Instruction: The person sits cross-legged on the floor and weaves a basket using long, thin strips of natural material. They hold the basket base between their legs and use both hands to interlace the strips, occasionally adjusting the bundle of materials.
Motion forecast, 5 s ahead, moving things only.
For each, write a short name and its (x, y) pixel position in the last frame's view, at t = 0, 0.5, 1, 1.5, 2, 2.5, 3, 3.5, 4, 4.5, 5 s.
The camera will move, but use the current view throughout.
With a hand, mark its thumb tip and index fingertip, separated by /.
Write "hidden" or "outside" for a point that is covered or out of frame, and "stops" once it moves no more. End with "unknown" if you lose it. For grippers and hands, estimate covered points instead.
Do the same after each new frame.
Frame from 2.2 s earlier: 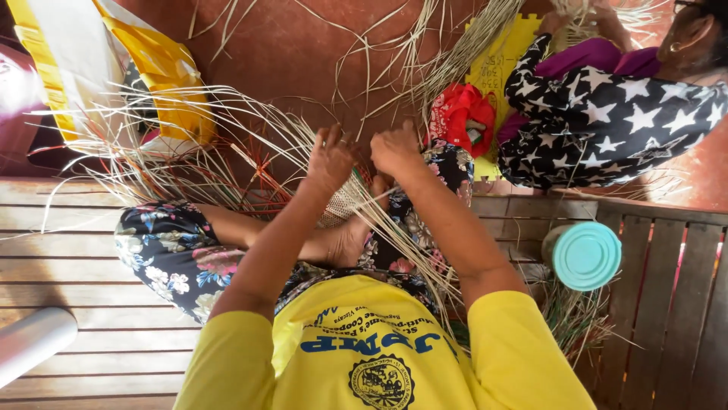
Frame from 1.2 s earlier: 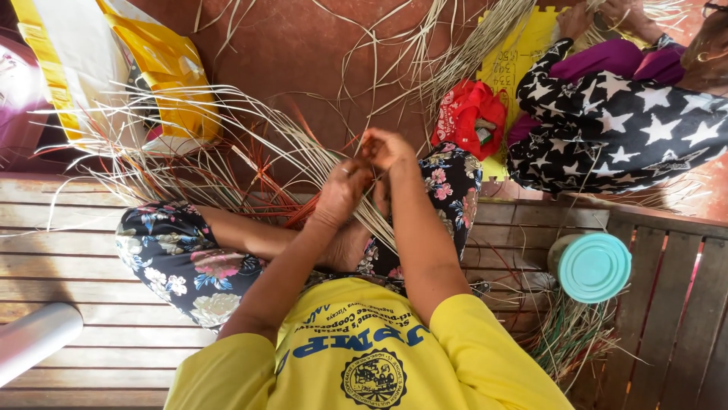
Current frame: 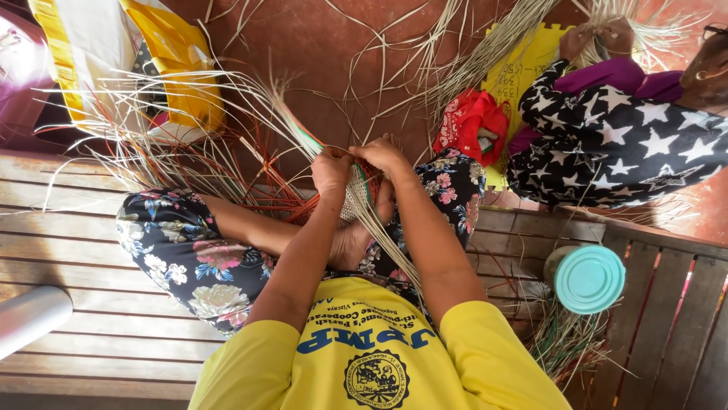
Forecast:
left hand: (351, 154)/(347, 157) (364, 164)/(356, 161) (351, 158)/(350, 162) (365, 167)/(355, 163) (354, 160)/(353, 163) (351, 163)/(342, 162) (324, 182)/(325, 181) (323, 190)/(326, 185) (317, 185)/(322, 184) (321, 190)/(326, 186) (304, 173)/(314, 169)
right hand: (347, 147)/(359, 152) (441, 81)/(433, 82) (346, 144)/(359, 159) (433, 87)/(425, 88) (349, 149)/(358, 161) (413, 108)/(409, 115) (343, 145)/(343, 141) (359, 156)/(358, 155) stops

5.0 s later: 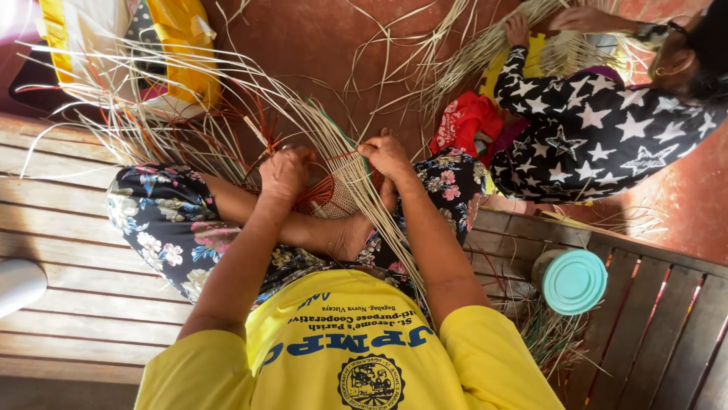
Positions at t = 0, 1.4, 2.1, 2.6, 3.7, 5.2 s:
left hand: (304, 161)/(314, 158) (360, 239)/(358, 237) (63, 162)/(82, 142) (95, 198)/(102, 196) (322, 168)/(319, 163) (317, 167)/(315, 166)
right hand: (358, 146)/(360, 145) (360, 146)/(360, 145) (355, 134)/(358, 133) (368, 171)/(360, 139) (327, 172)/(335, 170) (317, 173)/(338, 163)

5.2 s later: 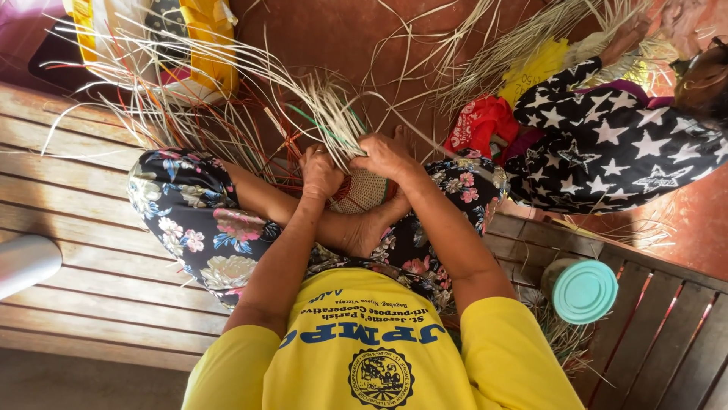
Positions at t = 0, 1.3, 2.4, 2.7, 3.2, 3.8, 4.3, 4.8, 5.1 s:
left hand: (340, 161)/(336, 160) (342, 164)/(341, 159) (344, 168)/(346, 163) (349, 166)/(345, 160) (347, 168)/(344, 159) (347, 168)/(346, 163) (344, 169)/(343, 167) (347, 165)/(346, 164) (357, 166)/(355, 162)
right hand: (347, 169)/(367, 160) (359, 174)/(368, 165) (359, 167)/(364, 162) (356, 164)/(363, 159) (366, 172)/(369, 165) (360, 166)/(368, 162) (360, 177)/(371, 167) (360, 167)/(374, 160) (360, 161)/(372, 156)

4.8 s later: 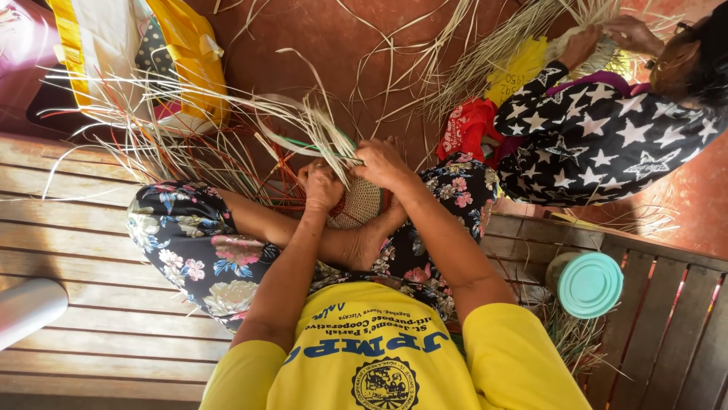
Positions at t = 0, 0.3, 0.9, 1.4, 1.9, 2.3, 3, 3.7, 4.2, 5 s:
right hand: (350, 175)/(363, 167) (350, 169)/(361, 163) (351, 166)/(358, 161) (359, 170)/(365, 162) (359, 171)/(368, 170) (360, 177)/(364, 173) (359, 171)/(361, 167) (360, 170)/(362, 166) (354, 161)/(356, 158) (365, 170)/(362, 162)

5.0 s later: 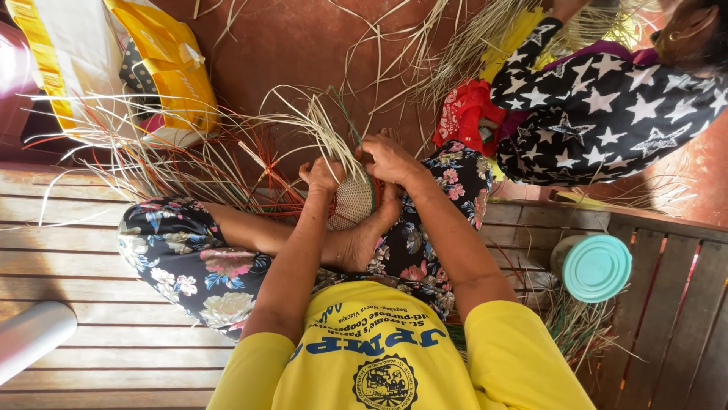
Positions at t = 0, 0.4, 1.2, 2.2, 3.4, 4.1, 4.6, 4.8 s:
left hand: (334, 171)/(339, 173) (340, 169)/(337, 168) (345, 168)/(339, 172) (317, 146)/(318, 152) (363, 154)/(357, 150) (359, 159)/(353, 151) (356, 161)/(353, 160) (352, 160)/(350, 159)
right hand: (363, 166)/(359, 159) (359, 156)/(357, 155) (342, 147)/(340, 147) (339, 162)/(330, 168) (401, 164)/(399, 161) (358, 128)/(359, 122) (373, 137)/(384, 146) (340, 152)/(345, 156)

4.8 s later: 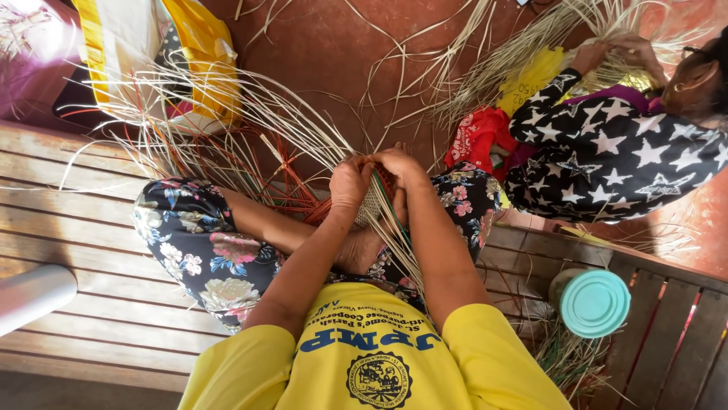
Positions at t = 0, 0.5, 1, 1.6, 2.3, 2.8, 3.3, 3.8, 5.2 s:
partly woven basket with long loose strips: (366, 203) (365, 201) (362, 203) (365, 208) (353, 189) (363, 203) (369, 197) (364, 201) (363, 204)
left hand: (372, 165)/(369, 164) (373, 166)/(368, 163) (360, 156)/(353, 164) (372, 169)/(365, 162) (372, 164)/(367, 161) (374, 163)/(370, 160) (374, 162)/(368, 159) (372, 165)/(366, 161) (361, 166)/(362, 164)
right hand: (363, 155)/(366, 160) (370, 151)/(371, 151) (357, 149)/(368, 162) (446, 101)/(438, 101) (389, 320)/(380, 304) (484, 373)/(441, 336) (364, 144)/(378, 144) (413, 97)/(411, 100) (357, 135)/(355, 144)

